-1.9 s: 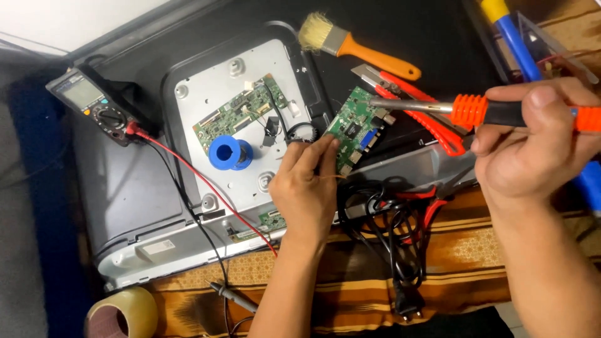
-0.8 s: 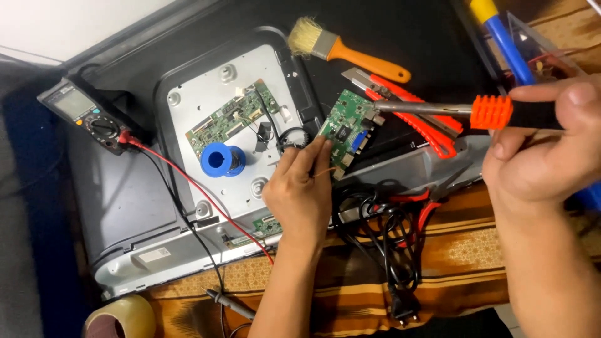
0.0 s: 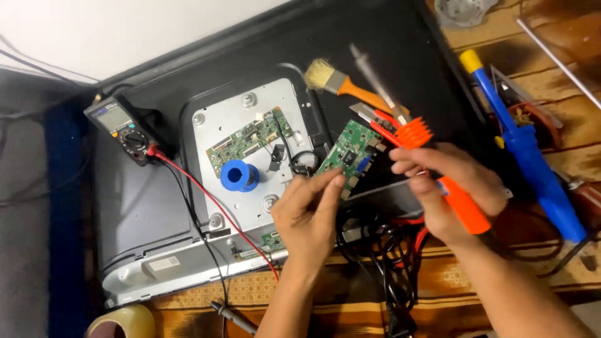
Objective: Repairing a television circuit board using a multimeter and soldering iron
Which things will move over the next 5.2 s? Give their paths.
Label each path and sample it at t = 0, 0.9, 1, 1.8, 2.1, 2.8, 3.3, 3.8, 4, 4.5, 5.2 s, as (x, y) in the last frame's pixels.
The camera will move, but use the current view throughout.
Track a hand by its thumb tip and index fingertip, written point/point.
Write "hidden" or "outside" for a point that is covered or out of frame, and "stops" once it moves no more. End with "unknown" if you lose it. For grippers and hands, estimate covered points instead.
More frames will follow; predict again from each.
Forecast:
orange soldering iron: (424, 153) (386, 168) (394, 165) (514, 158) (477, 163) (444, 163) (434, 163) (429, 163) stops
thin orange wire: hidden hidden hidden (327, 187) (336, 210) (338, 207) stops
left hand: (339, 179)/(338, 172) (347, 186)/(346, 180) (338, 183)/(337, 177) (323, 171)/(321, 170) stops
right hand: (419, 178)/(412, 152) (364, 176)/(369, 163) (370, 174)/(379, 162) (555, 158)/(515, 144) (526, 146)/(486, 157) (470, 146)/(448, 151) (457, 146)/(436, 152) (450, 146)/(431, 151) (449, 147)/(431, 151) stops

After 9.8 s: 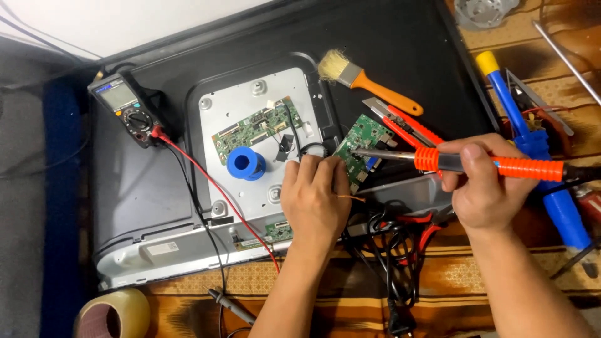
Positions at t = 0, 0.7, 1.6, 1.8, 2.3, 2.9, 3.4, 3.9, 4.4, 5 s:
orange soldering iron: (446, 161) (445, 161) outside (566, 30) (540, 59) stops
green circuit board with blue VGA port: (362, 153) (362, 153) (362, 153) (362, 153) (362, 153) (362, 153) (367, 151) (360, 154) (354, 165) (353, 166)
thin orange wire: (351, 197) (351, 197) (347, 191) (354, 187) (354, 190) (353, 198) (364, 196) hidden hidden hidden
left hand: (337, 159)/(337, 163) (338, 157)/(337, 162) (336, 162)/(336, 167) (337, 166)/(334, 166) (338, 167)/(333, 168) (334, 167)/(331, 169) (348, 170)/(342, 182) (339, 173)/(338, 179) (327, 174)/(328, 166) (326, 173)/(327, 166)
right hand: (469, 149)/(448, 149) (468, 146)/(445, 147) outside (598, 22)/(561, 40) (417, 111)/(411, 91) (379, 144)/(378, 119) (371, 157)/(357, 132) (359, 168)/(343, 142) (358, 170)/(349, 156) (350, 180)/(335, 146)

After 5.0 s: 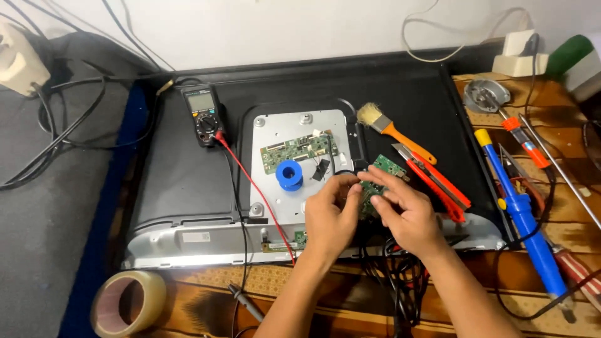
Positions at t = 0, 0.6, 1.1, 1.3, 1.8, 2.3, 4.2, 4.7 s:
left hand: (357, 188)/(359, 182) (352, 186)/(356, 187) (364, 190)/(364, 186) (366, 193)/(366, 193) (363, 193)/(366, 191) (354, 189)/(355, 187) unknown
right hand: (375, 196)/(370, 166) (370, 191)/(361, 186) (370, 194)/(362, 191) (371, 193)/(365, 191) (370, 196)/(365, 193) (366, 198)/(360, 198) unknown

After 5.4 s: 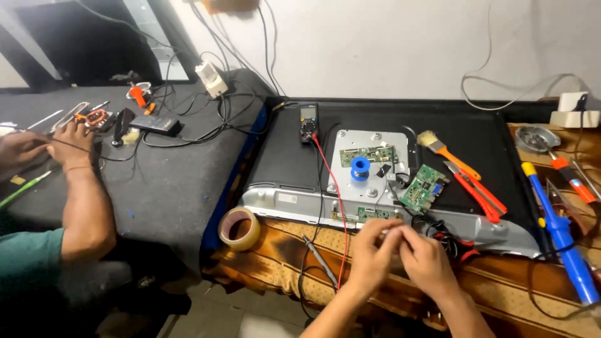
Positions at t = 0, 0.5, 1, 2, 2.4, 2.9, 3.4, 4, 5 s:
thin orange wire: hidden (379, 165) (365, 171) (407, 176) (408, 175) (405, 173) (390, 175) (406, 177) (393, 160)
left hand: (397, 232)/(398, 223) (377, 148)/(382, 152) (358, 152)/(366, 156) (408, 177)/(409, 183) (406, 176)/(408, 183) (399, 172)/(403, 177) (385, 165)/(392, 173) (404, 179)/(403, 178) (393, 170)/(397, 175)
right hand: (402, 242)/(396, 236) (391, 185)/(389, 188) (372, 210)/(369, 215) (413, 175)/(408, 173) (414, 174)/(409, 175) (415, 174)/(411, 174) (418, 174)/(413, 175) (427, 171)/(421, 171) (420, 172)/(417, 174)

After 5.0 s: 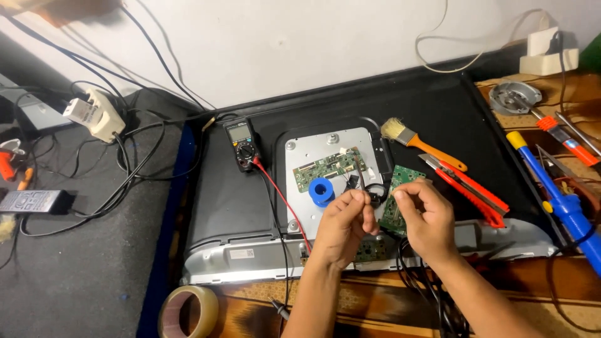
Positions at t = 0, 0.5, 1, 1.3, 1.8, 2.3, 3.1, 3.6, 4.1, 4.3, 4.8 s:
thin orange wire: (361, 180) (406, 218) (395, 217) (385, 206) (364, 193) (375, 198) (369, 194) (363, 183) (347, 181) stops
left hand: (363, 194)/(369, 200) (394, 229)/(393, 238) (391, 217)/(395, 220) (377, 208)/(384, 210) (355, 192)/(362, 191) (375, 201)/(369, 206) (364, 196)/(370, 195) (374, 200)/(374, 197) (347, 189)/(348, 187) stops
right hand: (397, 190)/(394, 193) (395, 192)/(391, 196) (398, 195)/(396, 199) (393, 199)/(390, 200) (398, 194)/(394, 195) (411, 180)/(406, 185) (411, 180)/(405, 184) (409, 179)/(405, 184) (432, 168)/(431, 163) (428, 177)/(419, 166) (432, 172)/(432, 160)

